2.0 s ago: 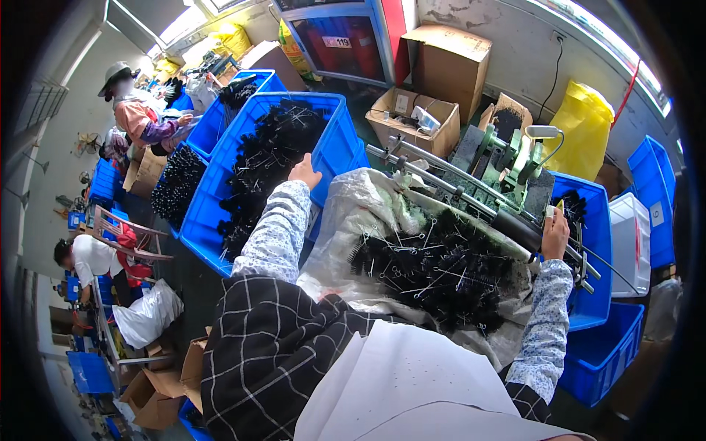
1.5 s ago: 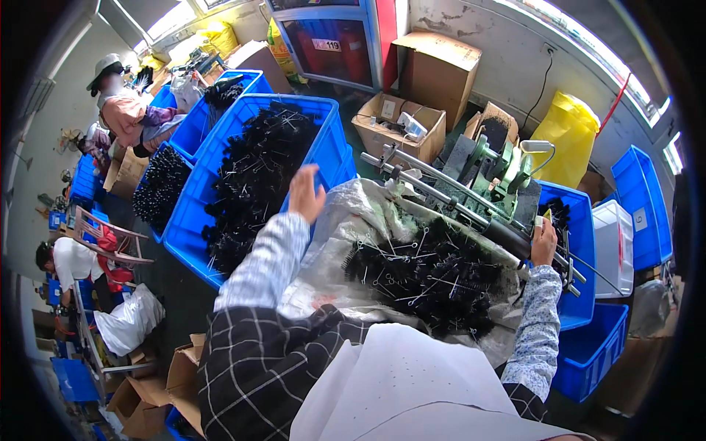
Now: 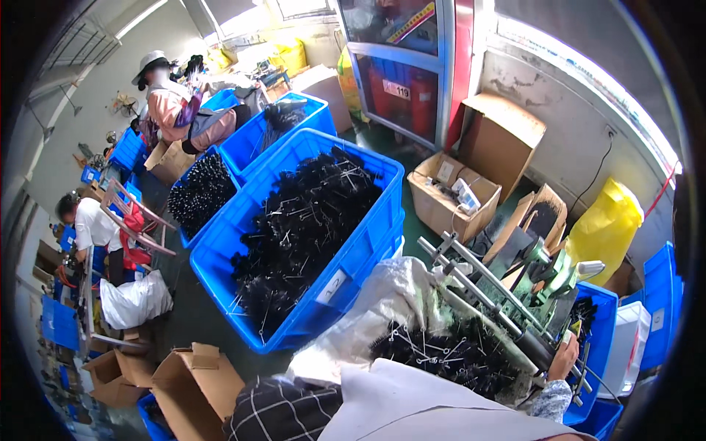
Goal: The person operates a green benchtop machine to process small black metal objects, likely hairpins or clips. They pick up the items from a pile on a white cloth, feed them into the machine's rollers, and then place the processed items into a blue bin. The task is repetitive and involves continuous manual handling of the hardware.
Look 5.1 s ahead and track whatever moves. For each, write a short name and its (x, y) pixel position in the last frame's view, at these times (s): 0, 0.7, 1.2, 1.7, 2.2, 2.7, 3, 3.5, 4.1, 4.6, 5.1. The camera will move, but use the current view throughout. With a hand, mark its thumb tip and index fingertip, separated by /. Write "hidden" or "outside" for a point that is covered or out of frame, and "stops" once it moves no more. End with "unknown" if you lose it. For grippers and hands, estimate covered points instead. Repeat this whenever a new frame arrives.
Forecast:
white woven sack: (408, 325) (408, 325) (408, 325) (420, 351) (430, 356) (434, 385) (434, 385) (429, 374) stops
black wire-stem brush: hidden hidden hidden hidden hidden hidden hidden hidden (500, 376) (520, 404) (559, 308)
left hand: (371, 328)/(371, 325) (333, 356)/(333, 357) (299, 376)/(297, 380) (361, 399)/(376, 386) (359, 397)/(374, 391) (312, 398)/(347, 386) (439, 370)/(465, 355) (457, 389)/(477, 367) (431, 337)/(438, 320) (374, 316)/(379, 300) (372, 325)/(381, 313)
right hand: (567, 340)/(569, 333) (564, 341)/(567, 333) (577, 344)/(587, 333) outside outside outside outside (484, 382)/(491, 370) (494, 377)/(501, 374) (511, 411)/(523, 398) (563, 323)/(565, 310)

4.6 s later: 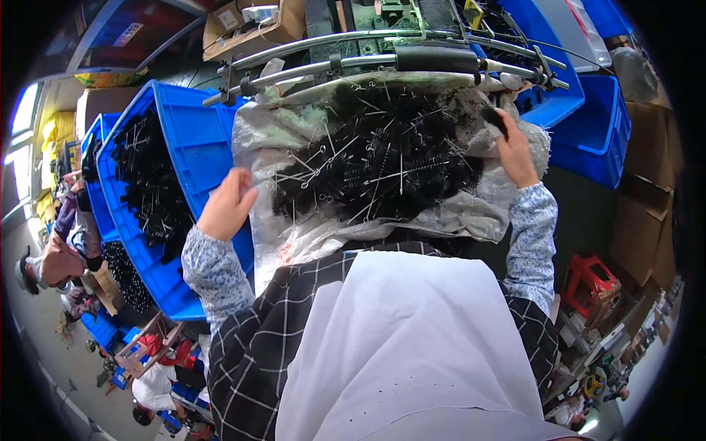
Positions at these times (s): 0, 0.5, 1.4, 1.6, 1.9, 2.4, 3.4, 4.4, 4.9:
sliding machine carriage with black grip: (436, 60) (436, 60) (436, 60) (436, 60) (413, 62) (420, 63) (430, 62) (430, 62) (383, 64)
black wire-stem brush: (493, 118) outside outside outside outside outside hidden hidden hidden
black wire-stem brush: hidden (271, 186) (232, 149) (238, 138) (265, 137) (302, 106) outside outside outside
black wire-stem brush: hidden hidden hidden hidden hidden hidden (382, 141) (308, 117) (354, 93)
left hand: (258, 194)/(248, 176) (266, 200)/(261, 183) (235, 159)/(235, 140) (238, 153)/(233, 135) (267, 149)/(264, 124) (269, 129)/(279, 101) (386, 156)/(391, 128) (311, 129)/(305, 94) (338, 106)/(338, 79)
right hand: (493, 132)/(490, 110) (448, 9)/outside (429, 6)/outside (443, 15)/outside (427, 13)/(430, 5) (433, 12)/(439, 8) (449, 6)/outside (443, 16)/outside (404, 11)/(407, 2)

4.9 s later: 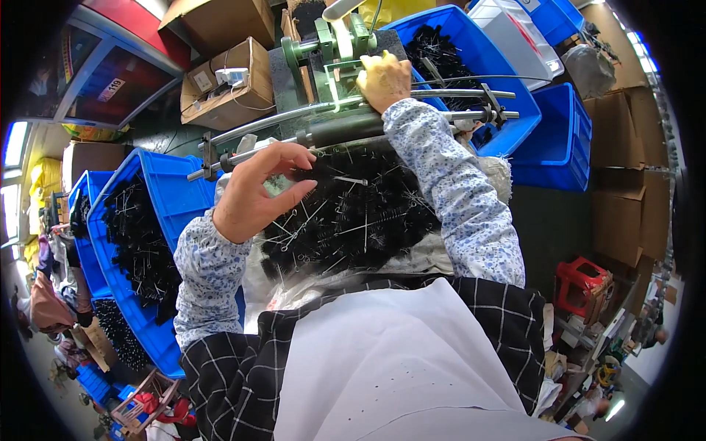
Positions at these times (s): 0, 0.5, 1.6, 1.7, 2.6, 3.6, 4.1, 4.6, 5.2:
sliding machine carriage with black grip: (345, 129) (388, 122) (388, 122) (388, 122) (376, 123) (389, 123) (389, 123) (389, 123) (334, 132)
black wire-stem brush: (361, 62) (391, 56) hidden hidden hidden hidden hidden hidden hidden
black wire-stem brush: (319, 173) (334, 168) (374, 56) (375, 56) (372, 59) hidden hidden hidden hidden
black wire-stem brush: hidden hidden (353, 215) (355, 214) (343, 174) (379, 59) (377, 60) (373, 56) (353, 63)
black wire-stem brush: hidden hidden hidden hidden hidden (390, 208) (369, 193) (368, 173) (352, 168)
left hand: (306, 185)/(304, 162) (317, 181)/(322, 167) (343, 218)/(360, 209) (342, 218)/(358, 209) (326, 185)/(347, 163) (387, 219)/(394, 187) (377, 208)/(382, 180) (372, 189)/(378, 162) (349, 183)/(361, 159)
right hand: (361, 73)/(364, 63) (418, 53)/(411, 48) (387, 64)/(380, 55) (385, 64)/(378, 54) (386, 69)/(390, 63) (394, 67)/(387, 60) (390, 65)/(383, 58) (384, 64)/(378, 54) (359, 72)/(362, 65)

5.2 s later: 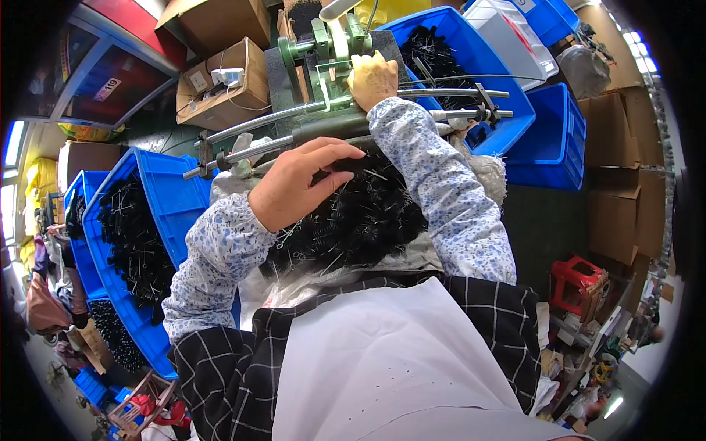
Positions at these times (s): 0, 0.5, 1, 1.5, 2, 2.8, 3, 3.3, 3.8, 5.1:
sliding machine carriage with black grip: (330, 130) (381, 121) (381, 121) (381, 121) (381, 121) (382, 122) (380, 122) stops
black wire-stem brush: (349, 63) (378, 59) hidden hidden hidden hidden hidden hidden hidden hidden
black wire-stem brush: (347, 165) (346, 150) (355, 121) (367, 58) (376, 62) (378, 60) (388, 52) hidden hidden hidden
black wire-stem brush: hidden hidden hidden (346, 203) (334, 192) (344, 169) (354, 165) (349, 123) (366, 60) (371, 60)
black wire-stem brush: hidden hidden hidden hidden hidden hidden hidden hidden (354, 212) (335, 166)
left hand: (345, 179)/(356, 156) (342, 162)/(346, 144) (350, 135)/(345, 107) (348, 216)/(350, 201) (343, 199)/(348, 182) (331, 178)/(336, 158) (340, 172)/(346, 152) (345, 140)/(341, 121) (351, 223)/(359, 208) (325, 173)/(338, 153)
right hand: (354, 73)/(357, 65) (406, 53)/(397, 51) (362, 117)/(354, 111) (380, 63)/(374, 57) (387, 68)/(391, 54) (397, 59)/(396, 54) (422, 51)/(414, 46) (367, 115)/(361, 108) (378, 64)/(373, 57) (386, 67)/(389, 62)

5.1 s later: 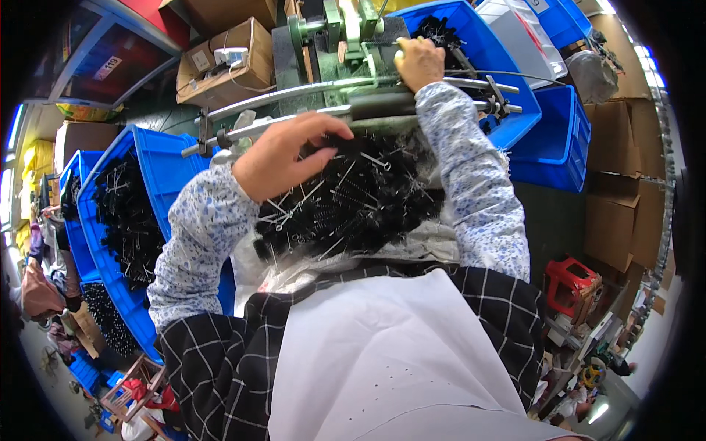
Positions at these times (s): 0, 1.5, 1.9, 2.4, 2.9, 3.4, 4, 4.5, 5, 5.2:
sliding machine carriage with black grip: (384, 106) (386, 105) (386, 105) (405, 101) (416, 99) (410, 101) (399, 105) stops
black wire-stem brush: (342, 147) (372, 42) (380, 45) hidden hidden hidden hidden hidden hidden hidden
black wire-stem brush: hidden (354, 191) (339, 162) (355, 145) (364, 144) (385, 109) (385, 68) (385, 45) (382, 42) (392, 43)
black wire-stem brush: hidden hidden hidden hidden hidden hidden hidden (340, 216) (327, 183) (327, 169)
left hand: (331, 154)/(346, 133) (349, 206)/(361, 186) (336, 179)/(344, 154) (350, 163)/(367, 141) (354, 155)/(365, 139) (375, 118)/(379, 102) (345, 221)/(355, 185) (325, 224)/(343, 208) (320, 196)/(338, 176) (318, 183)/(335, 156)
right hand: (396, 52)/(399, 47) (388, 48)/(382, 40) (396, 53)/(399, 41) (382, 53)/(384, 37) (437, 44)/(432, 37) (398, 104)/(387, 101) (433, 68)/(429, 51) (398, 52)/(394, 46) (393, 48)/(389, 39) (403, 55)/(409, 39)

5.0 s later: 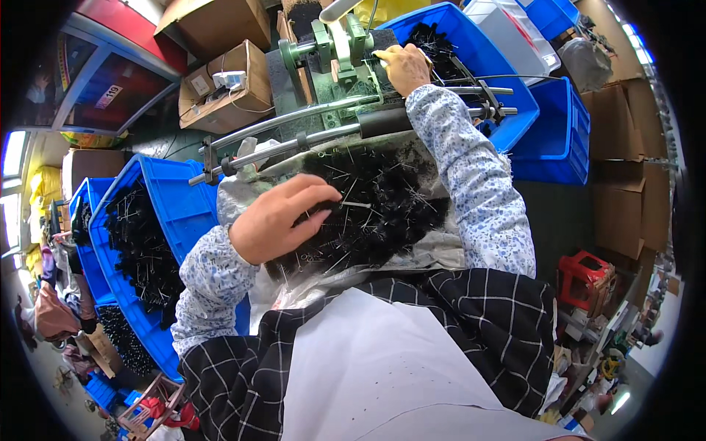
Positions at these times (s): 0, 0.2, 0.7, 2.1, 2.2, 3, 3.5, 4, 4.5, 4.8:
sliding machine carriage with black grip: (390, 121) (390, 121) (332, 132) (383, 121) (383, 121) (383, 121) (383, 121) hidden hidden hidden
black wire-stem brush: (371, 57) (381, 58) (344, 66) hidden hidden hidden hidden hidden hidden hidden
black wire-stem brush: (328, 206) (326, 193) (339, 184) (364, 60) (363, 60) (374, 57) stops
black wire-stem brush: hidden hidden hidden (363, 163) (364, 165) (348, 173) (378, 111) hidden hidden hidden
left hand: (322, 219)/(337, 199) (319, 207)/(332, 180) (334, 197)/(345, 176) (365, 177)/(361, 155) (365, 180)/(362, 154) (332, 195)/(350, 155) (368, 115)/(376, 101) (450, 77)/(435, 67) stops
right hand: (382, 62)/(377, 54) (393, 68)/(396, 51) (353, 73)/(356, 64) (381, 63)/(374, 58) (379, 62)/(372, 58) (384, 68)/(389, 46) (388, 73)/(399, 52) (388, 72)/(394, 58) (401, 80)/(405, 67) (403, 82)/(407, 69)

